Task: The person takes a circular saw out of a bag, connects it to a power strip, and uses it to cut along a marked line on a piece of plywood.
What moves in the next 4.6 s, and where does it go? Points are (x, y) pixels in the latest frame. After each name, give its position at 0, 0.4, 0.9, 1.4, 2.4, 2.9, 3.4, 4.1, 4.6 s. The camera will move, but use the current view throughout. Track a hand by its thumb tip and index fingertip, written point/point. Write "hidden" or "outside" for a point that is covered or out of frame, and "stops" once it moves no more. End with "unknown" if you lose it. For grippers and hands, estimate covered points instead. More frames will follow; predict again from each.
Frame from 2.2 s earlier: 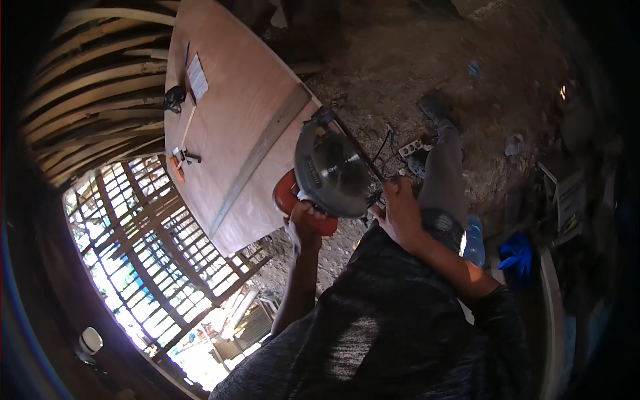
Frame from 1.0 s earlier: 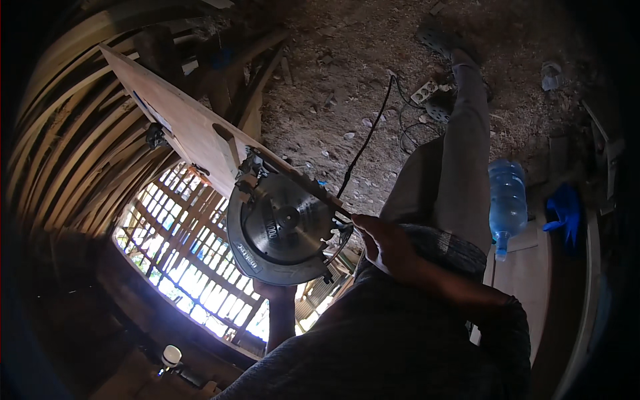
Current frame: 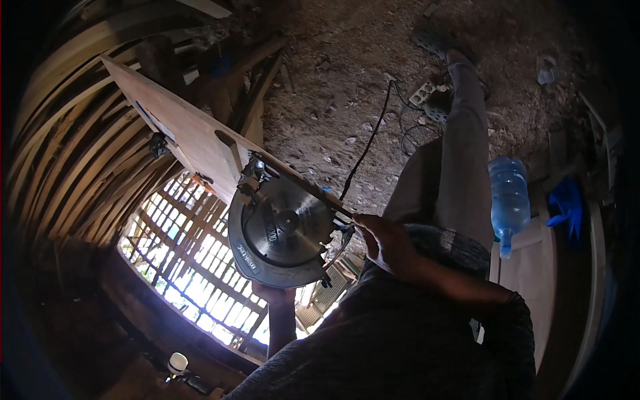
red and silver circular saw: (282, 226) (283, 226) (284, 226) (288, 221) (291, 219) (288, 225) (289, 224) (292, 217) (290, 222)
left hand: (254, 270)/(262, 250) (254, 270)/(263, 250) (254, 272)/(263, 251) (264, 263)/(269, 243) (280, 235)/(283, 242) (281, 228)/(285, 232) (280, 224)/(287, 232) (284, 213)/(292, 219) (280, 224)/(288, 229)
right hand: (364, 234)/(356, 216) (362, 236)/(355, 214) (363, 234)/(356, 214) (368, 229)/(360, 216) (363, 222)/(363, 210) (335, 262)/(357, 254) (335, 261)/(357, 254) (342, 256)/(355, 254) (340, 252)/(347, 256)

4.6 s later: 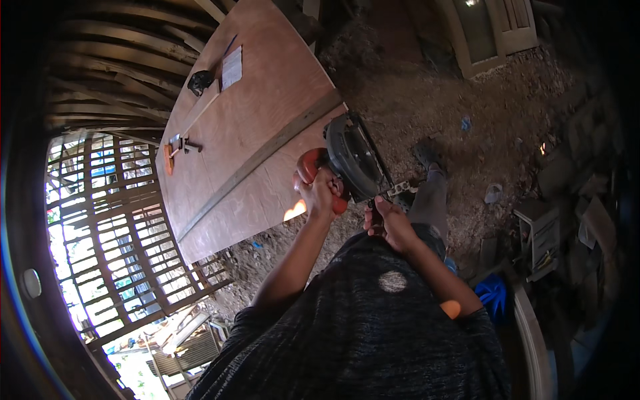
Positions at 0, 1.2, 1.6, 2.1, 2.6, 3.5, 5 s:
red and silver circular saw: (345, 165) (345, 164) (340, 166) (332, 161) (383, 233) (514, 274) (467, 220)
left hand: (324, 170)/(328, 176) (327, 169)/(329, 175) (341, 169)/(340, 170) (355, 171)/(344, 160) (399, 238)/(378, 232) (517, 294)/(519, 293) (482, 228)/(481, 227)
right hand: (376, 198)/(370, 212) (382, 198)/(373, 208) (429, 183)/(421, 191) (415, 97)/(421, 106) (410, 102)/(412, 106) (420, 154)/(418, 155) (431, 155)/(422, 153)

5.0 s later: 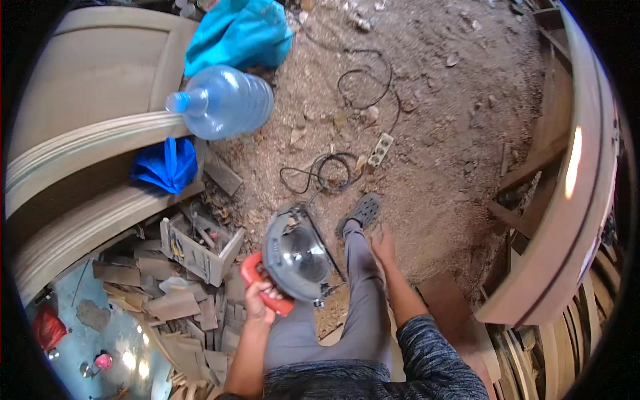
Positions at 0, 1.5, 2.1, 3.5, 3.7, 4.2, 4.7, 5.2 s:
red and silver circular saw: (288, 262) (253, 291) (252, 286) (282, 255) (275, 263) (393, 385) (464, 399) (511, 377)
left hand: (266, 283)/(267, 273) (229, 311)/(231, 298) (228, 306)/(231, 302) (260, 279)/(262, 278) (267, 292)/(268, 281) outside/(387, 380) outside/(458, 394) (486, 369)/(487, 330)
right hand: (373, 236)/(382, 225) (352, 186)/(352, 182) (376, 173)/(377, 173) (357, 153)/(367, 141) (295, 259)/(292, 248) outside/(388, 379) outside/(464, 387) (503, 388)/(507, 382)

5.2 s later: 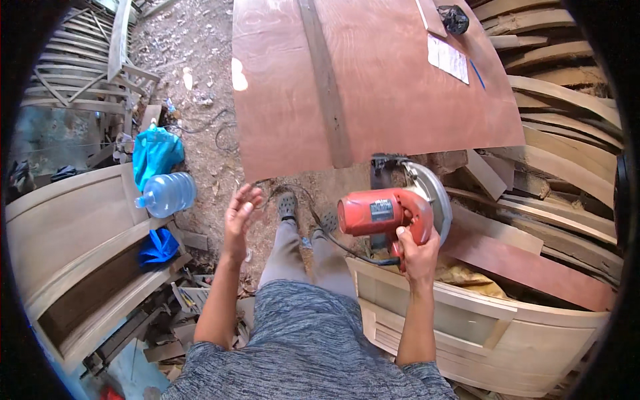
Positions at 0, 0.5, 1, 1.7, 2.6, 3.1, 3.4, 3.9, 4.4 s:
red and silver circular saw: (398, 212) (377, 186) (378, 187) (376, 188) (376, 186) (374, 184) (371, 181) (375, 184) (376, 187)
left hand: (247, 204)/(248, 186) (242, 183)/(224, 175) (261, 166)/(233, 152) (262, 157)/(239, 147) (270, 158)/(245, 145) (297, 115)/(270, 93) (331, 68)/(301, 50) (332, 70)/(305, 51) (334, 69)/(307, 51)
right hand: (402, 230)/(405, 221) (378, 209)/(384, 188) (382, 217)/(393, 192) (380, 214)/(391, 195) (379, 211)/(390, 198) (378, 210)/(387, 188) (375, 200)/(387, 187) (383, 206)/(387, 187) (383, 209)/(389, 189)

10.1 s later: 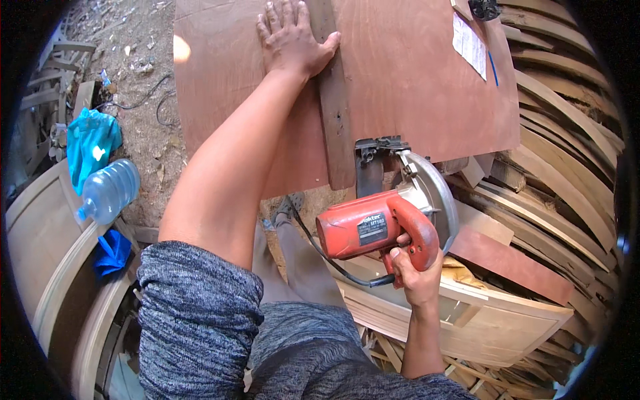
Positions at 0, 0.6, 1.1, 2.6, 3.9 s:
right hand: (395, 251)/(400, 239) (392, 252)/(398, 243) (396, 250)/(404, 221) (396, 248)/(402, 218) (393, 246)/(398, 239)

